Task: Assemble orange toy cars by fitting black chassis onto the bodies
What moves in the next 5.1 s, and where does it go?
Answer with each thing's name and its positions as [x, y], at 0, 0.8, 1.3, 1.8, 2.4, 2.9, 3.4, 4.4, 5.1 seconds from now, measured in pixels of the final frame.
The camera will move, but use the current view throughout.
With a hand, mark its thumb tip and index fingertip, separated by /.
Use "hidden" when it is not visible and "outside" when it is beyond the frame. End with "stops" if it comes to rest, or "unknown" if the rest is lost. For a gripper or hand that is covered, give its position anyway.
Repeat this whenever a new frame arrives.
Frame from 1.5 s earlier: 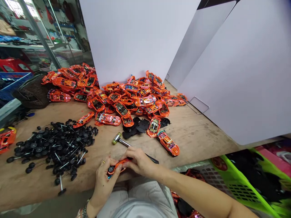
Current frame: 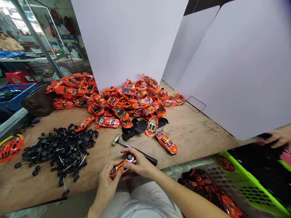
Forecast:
orange toy car: [122, 165] [118, 165] [110, 168] [113, 170] [122, 162] [123, 160] [123, 161] [121, 162] [118, 159]
small mallet with black handle: [134, 150] [134, 150] [134, 150] [134, 150] [129, 147] [140, 157] [142, 154] [140, 151] [129, 147]
left hand: [122, 168]/[123, 165] [114, 165]/[116, 162] [111, 171]/[109, 167] [115, 175]/[113, 161] [121, 171]/[121, 161] [120, 167]/[121, 157] [121, 166]/[122, 157] [117, 165]/[118, 160] [116, 157]/[116, 157]
right hand: [123, 166]/[121, 152] [127, 165]/[127, 157] [110, 174]/[111, 168] [120, 172]/[115, 165] [134, 150]/[127, 141] [142, 159]/[135, 151] [143, 162]/[135, 150] [143, 154]/[135, 146] [118, 157]/[119, 155]

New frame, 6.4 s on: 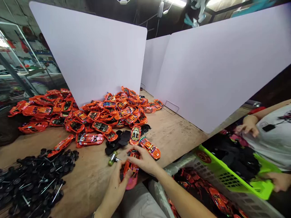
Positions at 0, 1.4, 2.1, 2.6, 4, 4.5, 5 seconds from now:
orange toy car: [131, 168] [142, 158] stops
black car chassis: [124, 137] [69, 199] [61, 196] [81, 189] [108, 165] [101, 172] [98, 174]
orange car body: [135, 134] [135, 134] [135, 134] [135, 134] [122, 137] [112, 161] [102, 166]
axle with black wheels: hidden hidden [67, 204] [86, 201] [113, 174] hidden hidden
axle with black wheels: hidden hidden [56, 164] [79, 175] [104, 156] hidden hidden
left hand: [130, 170]/[130, 164] [61, 182]/[64, 182] [61, 182]/[63, 174] [75, 176]/[79, 168] [101, 158]/[105, 150] [88, 167]/[96, 156] [85, 169]/[96, 158]
right hand: [129, 157]/[128, 152] [71, 170]/[78, 172] [59, 159]/[63, 159] [82, 172]/[87, 167] [128, 139]/[122, 130] [106, 167]/[103, 154] [102, 167]/[97, 155]

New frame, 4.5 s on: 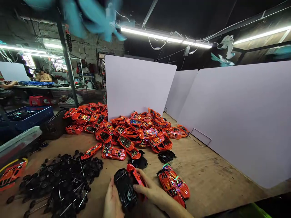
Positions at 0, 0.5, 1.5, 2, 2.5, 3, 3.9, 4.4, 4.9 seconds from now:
black car chassis: [125, 190] [123, 190] [127, 200] [130, 212] [121, 204] [119, 207] [122, 203] [121, 206] [121, 201]
orange car body: [137, 180] [129, 183] [128, 197] [132, 214] [122, 206] [120, 212] [122, 206] [122, 210] [121, 204]
left hand: [114, 179]/[121, 170] [112, 179]/[120, 172] [121, 184]/[117, 178] [131, 193]/[128, 188] [127, 211]/[123, 203] [121, 209]/[120, 210] [124, 213]/[120, 199] [120, 207]/[119, 206] [114, 202]/[114, 202]
right hand: [135, 185]/[130, 169] [132, 184]/[127, 168] [129, 198]/[128, 179] [134, 192]/[131, 183] [130, 199]/[129, 184] [120, 211]/[119, 187] [127, 205]/[126, 185] [123, 204]/[124, 199] [126, 207]/[127, 190]

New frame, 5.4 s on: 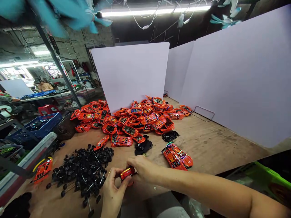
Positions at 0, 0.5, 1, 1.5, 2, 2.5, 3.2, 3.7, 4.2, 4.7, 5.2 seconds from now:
small mallet with black handle: [166, 173] [166, 173] [156, 167] [157, 168] [154, 169] [159, 165] [158, 174] stops
black car chassis: [127, 172] [122, 186] [135, 179] [134, 178] [134, 178] [134, 178] [127, 173] [126, 172] [124, 176] [135, 170] [145, 168]
orange car body: [127, 174] [122, 189] [136, 183] [135, 183] [135, 183] [135, 182] [127, 174] [127, 174] [124, 179] [136, 171] [146, 169]
left hand: [130, 174]/[126, 173] [119, 194]/[117, 182] [133, 186]/[132, 173] [135, 185]/[134, 175] [135, 185]/[134, 175] [135, 185]/[134, 175] [128, 173]/[128, 172] [127, 172]/[125, 171] [127, 182]/[114, 170] [138, 173]/[134, 169] [152, 171]/[148, 165]
right hand: [130, 179]/[130, 171] [128, 194]/[125, 181] [159, 170]/[150, 161] [157, 171]/[149, 162] [151, 175]/[144, 161] [154, 170]/[148, 158] [132, 176]/[127, 164] [129, 173]/[127, 170] [131, 178]/[131, 173] [144, 169]/[143, 153] [149, 160]/[146, 153]

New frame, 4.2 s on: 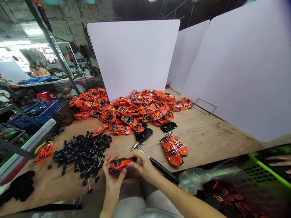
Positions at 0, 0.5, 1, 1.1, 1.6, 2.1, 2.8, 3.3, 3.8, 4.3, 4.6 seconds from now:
black car chassis: [120, 162] [131, 157] [141, 156] [152, 154] [178, 144] [186, 148] stops
orange car body: [121, 164] [132, 158] [142, 157] [155, 155] [180, 144] [188, 147] stops
black car chassis: [168, 127] [168, 127] [168, 127] [168, 127] [168, 127] [170, 125] [145, 135] [73, 200] [90, 174] [99, 173] [104, 170]
axle with black wheels: hidden hidden hidden hidden hidden hidden hidden hidden [102, 164] [99, 181] [105, 179]
axle with black wheels: hidden hidden hidden hidden hidden hidden hidden hidden hidden [96, 159] [102, 156]
left hand: [123, 167]/[111, 156] [133, 160]/[130, 156] [148, 158]/[144, 153] [151, 155]/[148, 149] [159, 131]/[164, 129] [164, 127]/[168, 126] [142, 135]/[137, 130] [68, 193]/[66, 190] [90, 164]/[88, 161] [96, 160]/[97, 155] [97, 154]/[104, 153]
right hand: [127, 164]/[127, 160] [139, 157]/[140, 142] [145, 148]/[143, 142] [155, 142]/[154, 137] [174, 126]/[170, 127] [174, 124]/[177, 123] [156, 129]/[153, 127] [92, 195]/[86, 190] [100, 167]/[100, 164] [100, 157]/[97, 157] [109, 154]/[105, 154]

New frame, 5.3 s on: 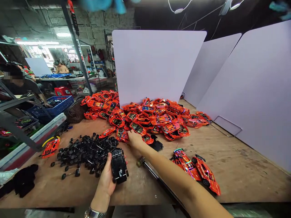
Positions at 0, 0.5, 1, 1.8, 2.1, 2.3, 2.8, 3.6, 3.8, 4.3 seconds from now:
black car chassis: [119, 166] [119, 168] [124, 176] [147, 167] [148, 170] [150, 178] [151, 191] [145, 176] [145, 176] [145, 174]
orange car body: [124, 136] [139, 186] [148, 179] [152, 164] [151, 167] [150, 176] [149, 191] [143, 179] [143, 179] [143, 177]
axle with black wheels: [121, 176] [120, 178] [126, 187] hidden hidden hidden hidden hidden hidden hidden
axle with black wheels: [117, 154] [117, 157] [121, 164] hidden hidden hidden hidden hidden hidden hidden
left hand: [112, 152]/[121, 153] [112, 156]/[121, 154] [115, 162]/[125, 158] [137, 155]/[150, 150] unknown
right hand: [127, 143]/[125, 132] [145, 190]/[134, 193] [147, 184]/[144, 170] [153, 170]/[150, 154] [151, 176]/[149, 159] [152, 173]/[151, 161] [151, 173]/[147, 168] [146, 176]/[144, 169] [146, 176]/[144, 164] [146, 173]/[146, 170]

